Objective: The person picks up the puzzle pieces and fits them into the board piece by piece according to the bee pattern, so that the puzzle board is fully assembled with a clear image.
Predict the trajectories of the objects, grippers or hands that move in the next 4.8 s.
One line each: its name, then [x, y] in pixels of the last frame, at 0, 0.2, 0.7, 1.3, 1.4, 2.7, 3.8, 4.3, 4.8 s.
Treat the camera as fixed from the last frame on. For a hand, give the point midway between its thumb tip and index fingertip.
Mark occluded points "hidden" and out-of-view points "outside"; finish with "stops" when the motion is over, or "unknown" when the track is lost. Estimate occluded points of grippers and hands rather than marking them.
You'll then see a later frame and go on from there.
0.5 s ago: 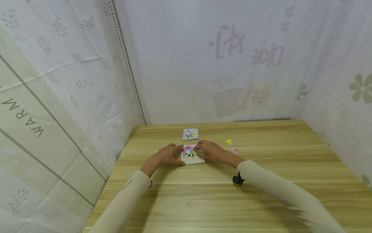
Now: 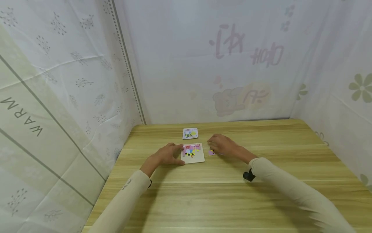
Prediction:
yellow bee-head puzzle piece: [228, 141] [228, 140] [228, 140] [225, 141] [225, 141] [202, 148] [196, 153] stops
right hand: [206, 145] [210, 144] [223, 140] [221, 143] [221, 143] [200, 150] [193, 154] [193, 155] [205, 150]

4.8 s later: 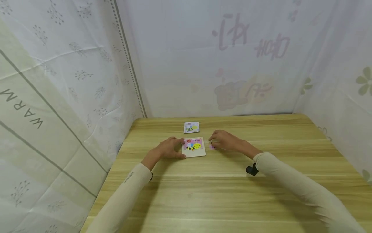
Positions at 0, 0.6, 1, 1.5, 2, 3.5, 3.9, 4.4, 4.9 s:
pink puzzle piece with bee tail: [212, 147] [212, 147] [206, 146] [196, 148] [188, 151] stops
right hand: [207, 144] [208, 148] [202, 148] [192, 151] [185, 153] [193, 152] [208, 149] [220, 148] [216, 148]

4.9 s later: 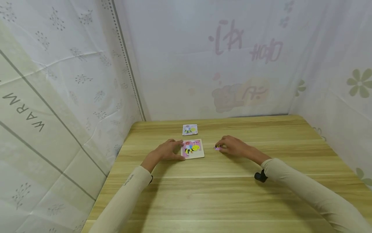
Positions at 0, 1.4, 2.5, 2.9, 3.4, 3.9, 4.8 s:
pink puzzle piece with bee stripes: [219, 148] [194, 152] stops
right hand: [214, 149] [191, 154] [188, 156] [188, 156] [197, 151] [216, 147] [228, 149]

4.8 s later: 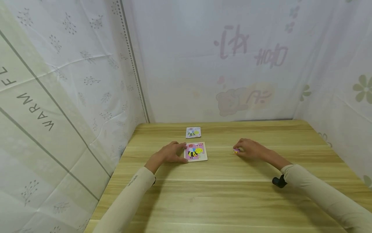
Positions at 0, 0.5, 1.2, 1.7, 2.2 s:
pink puzzle piece with purple and yellow marks: [237, 151] [230, 151] [211, 153] [205, 154] [202, 155]
right hand: [232, 153] [226, 153] [207, 155] [201, 155] [198, 158]

